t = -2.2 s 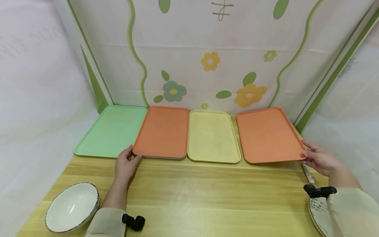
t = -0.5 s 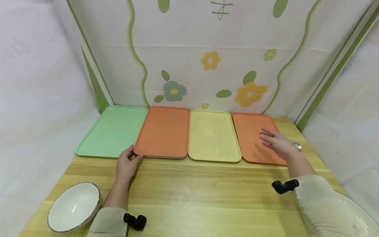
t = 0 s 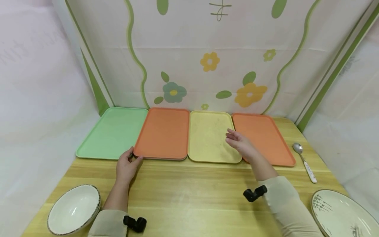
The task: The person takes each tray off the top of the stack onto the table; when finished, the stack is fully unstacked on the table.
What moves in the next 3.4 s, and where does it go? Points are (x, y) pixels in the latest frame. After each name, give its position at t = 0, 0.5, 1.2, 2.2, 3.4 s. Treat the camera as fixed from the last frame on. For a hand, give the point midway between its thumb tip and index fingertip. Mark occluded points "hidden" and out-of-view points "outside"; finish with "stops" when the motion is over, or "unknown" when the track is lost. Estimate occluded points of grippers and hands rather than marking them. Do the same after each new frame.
orange tray: (163, 133) (163, 133) (163, 133) (164, 131) (175, 129)
right hand: (228, 134) (197, 143) (186, 151) (185, 147) (201, 133)

